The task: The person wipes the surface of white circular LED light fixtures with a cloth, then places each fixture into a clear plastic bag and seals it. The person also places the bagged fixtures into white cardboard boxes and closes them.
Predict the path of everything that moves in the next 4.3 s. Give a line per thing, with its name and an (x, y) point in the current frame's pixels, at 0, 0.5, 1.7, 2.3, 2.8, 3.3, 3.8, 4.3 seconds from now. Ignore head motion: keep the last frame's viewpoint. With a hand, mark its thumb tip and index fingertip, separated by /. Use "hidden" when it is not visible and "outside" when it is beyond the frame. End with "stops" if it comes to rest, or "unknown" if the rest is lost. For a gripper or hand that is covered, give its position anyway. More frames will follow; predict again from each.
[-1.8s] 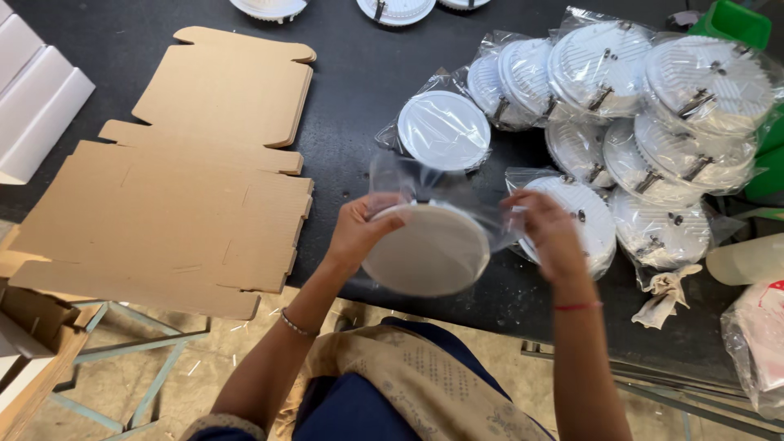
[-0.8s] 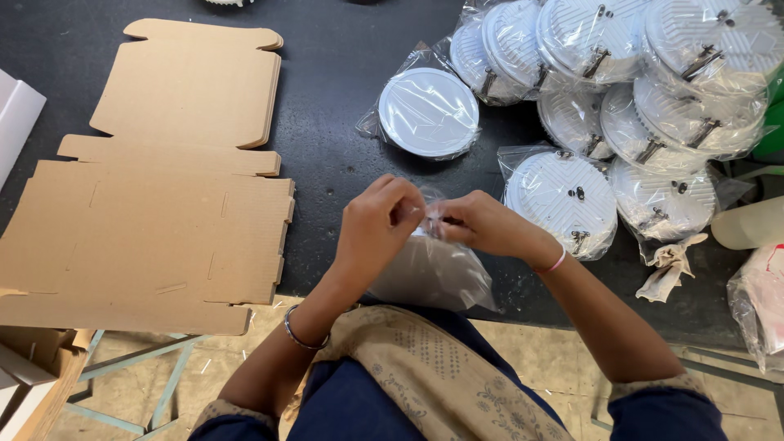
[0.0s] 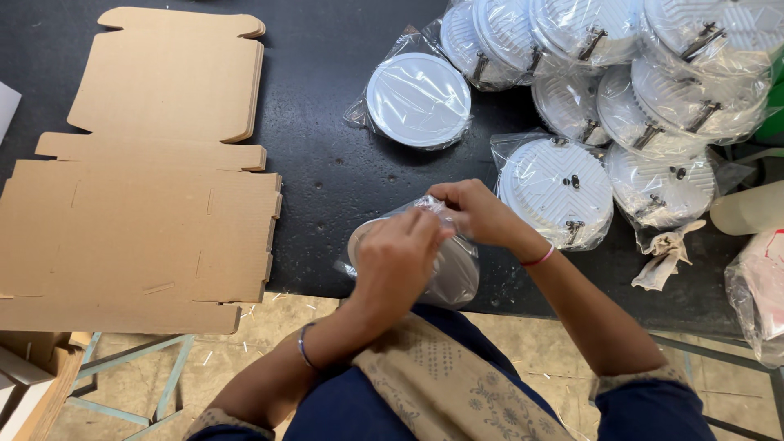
bagged round white LED fixture: (414, 260) (416, 262) (392, 79) (405, 85) (431, 113) (444, 119) (528, 147) (582, 171)
bagged round white LED fixture: (418, 99) (418, 99) (418, 99) (418, 99) (422, 138) (432, 144) (511, 179) (564, 206)
left hand: (455, 236)/(434, 224) (420, 226)/(435, 220) (326, 188)/(302, 152) (379, 77)/(346, 49) (419, 100)/(394, 82) (426, 116)/(406, 104) (491, 143)/(485, 129) (554, 168)/(525, 141)
right hand: (432, 215)/(431, 212) (431, 212)/(426, 212) (439, 123)/(437, 99) (442, 137)/(445, 115) (458, 122)/(480, 109) (468, 90)/(492, 100) (568, 133)/(582, 134) (630, 156)/(645, 150)

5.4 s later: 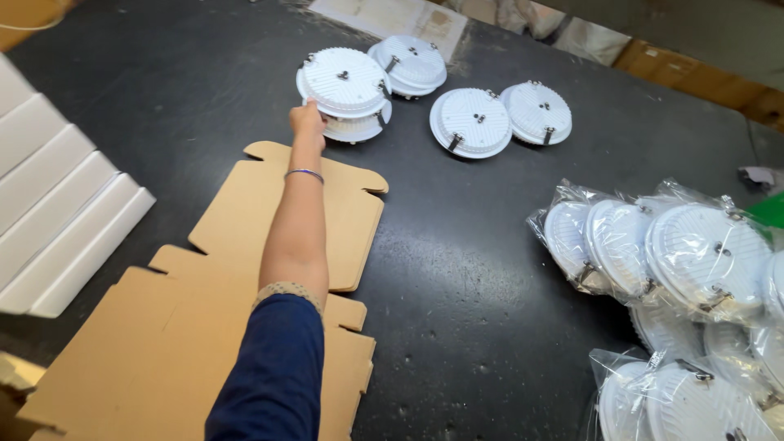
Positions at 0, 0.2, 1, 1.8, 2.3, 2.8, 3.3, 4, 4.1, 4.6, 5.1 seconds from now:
round white LED fixture: (341, 100) (346, 100) (435, 318) (465, 424) (472, 420) (482, 424) stops
round white LED fixture: (343, 77) (349, 77) (437, 279) (553, 327) (549, 333) stops
beige wiping cloth: outside outside outside outside outside outside outside outside outside outside (577, 440)
left hand: (310, 73)/(323, 85) (324, 72)/(332, 82) (375, 273)/(377, 273) (386, 397)/(379, 398) (379, 406)/(369, 402) (372, 390)/(363, 381) outside/(491, 425) outside outside outside/(576, 432) (449, 432)/(434, 415)

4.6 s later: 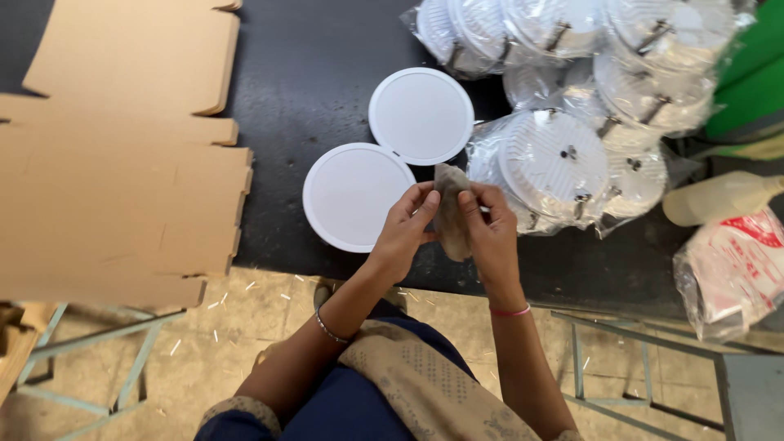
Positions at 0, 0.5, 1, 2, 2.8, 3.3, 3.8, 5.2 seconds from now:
round white LED fixture: (359, 197) (359, 197) (364, 198) (364, 200) (366, 199) (366, 198) (369, 198) (286, 172)
beige wiping cloth: (452, 212) (447, 197) (392, 191) (376, 144) (393, 183) (373, 145) (370, 253) (374, 239)
left hand: (432, 195)/(443, 188) (335, 214)/(323, 205) (320, 218)/(318, 202) (330, 226)/(320, 193) (327, 226)/(319, 194) (326, 223)/(318, 192) (308, 208)/(319, 194) (234, 190)/(228, 169)
right hand: (464, 196)/(458, 189) (447, 187)/(445, 176) (418, 192)/(400, 166) (383, 181)/(368, 152) (401, 211)/(375, 194) (389, 174)/(367, 156) (391, 259)/(364, 257) (388, 260)/(379, 241)

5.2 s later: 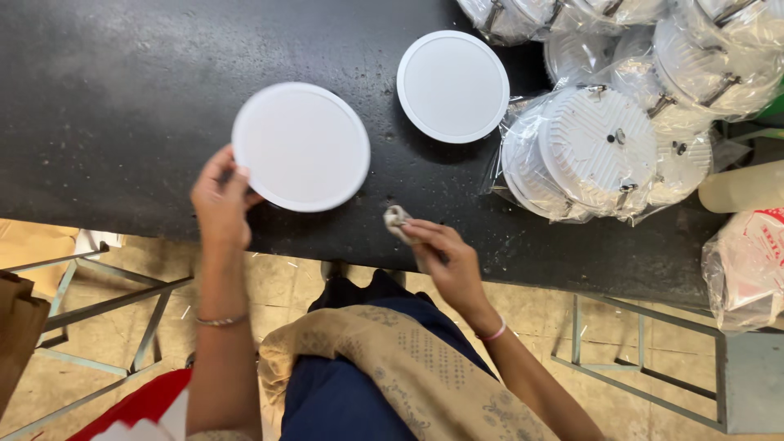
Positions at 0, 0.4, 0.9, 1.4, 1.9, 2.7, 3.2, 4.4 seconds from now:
round white LED fixture: (301, 147) (257, 121) stops
round white LED fixture: (453, 87) (453, 87) (419, 129) (412, 154) (412, 151) (411, 153) (413, 152) (416, 159)
beige wiping cloth: (399, 224) (448, 233) (459, 215) (443, 107) (376, 201) (410, 193) (364, 106) (430, 191)
left hand: (248, 168)/(241, 144) (354, 127)/(329, 103) (386, 147)/(374, 127) (377, 177)/(363, 144) (354, 162)/(364, 145) (364, 169)/(360, 145) (355, 163)/(362, 146) (371, 176)/(365, 150)
right hand: (415, 247)/(406, 227) (454, 233)/(450, 211) (465, 206)/(466, 184) (443, 124)/(439, 106) (423, 204)/(391, 200) (439, 211)/(417, 194) (393, 131)/(371, 117) (447, 223)/(429, 198)

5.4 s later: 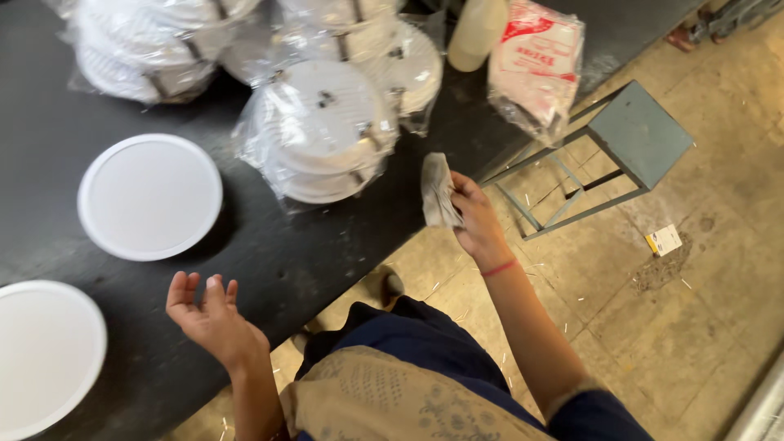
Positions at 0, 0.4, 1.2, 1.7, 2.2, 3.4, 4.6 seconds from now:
beige wiping cloth: (437, 191) (411, 163) stops
red-printed packet of plastic bags: (535, 64) (535, 64) (537, 57) (535, 59) (536, 59) (528, 66) (519, 68)
left hand: (211, 279)/(181, 272) (380, 206)/(360, 189) (522, 125)/(533, 102) (522, 104)/(530, 82) (533, 102)/(543, 78) (532, 111)/(535, 105) (550, 116)/(543, 82)
right hand: (445, 190)/(438, 173) (488, 155)/(484, 143) (524, 99)/(521, 96) (525, 101)/(526, 97) (530, 94)/(537, 98) (535, 111)/(535, 105) (696, 215)/(695, 218)

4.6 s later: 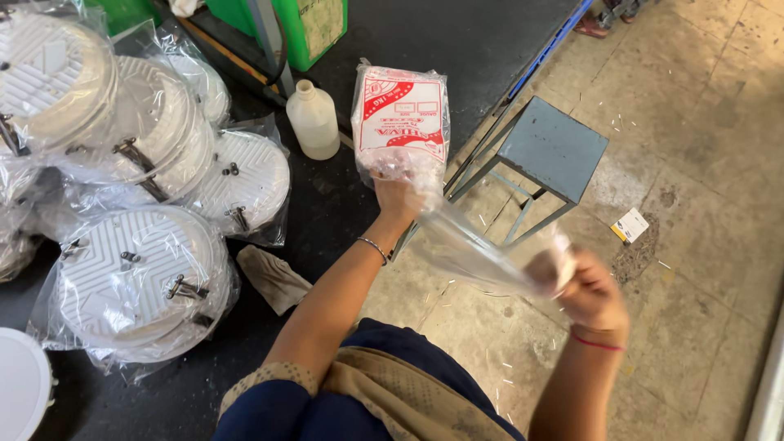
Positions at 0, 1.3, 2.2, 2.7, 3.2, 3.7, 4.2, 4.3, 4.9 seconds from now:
clear plastic bag: (490, 251) (274, 350) outside outside outside outside outside outside outside
red-printed packet of plastic bags: (402, 125) (423, 125) (423, 125) (423, 125) hidden hidden hidden hidden hidden
left hand: (427, 179)/(411, 146) (194, 373)/(184, 371) outside outside outside outside outside outside outside
right hand: (564, 285)/(564, 289) (290, 259)/(284, 252) outside outside outside outside outside outside outside

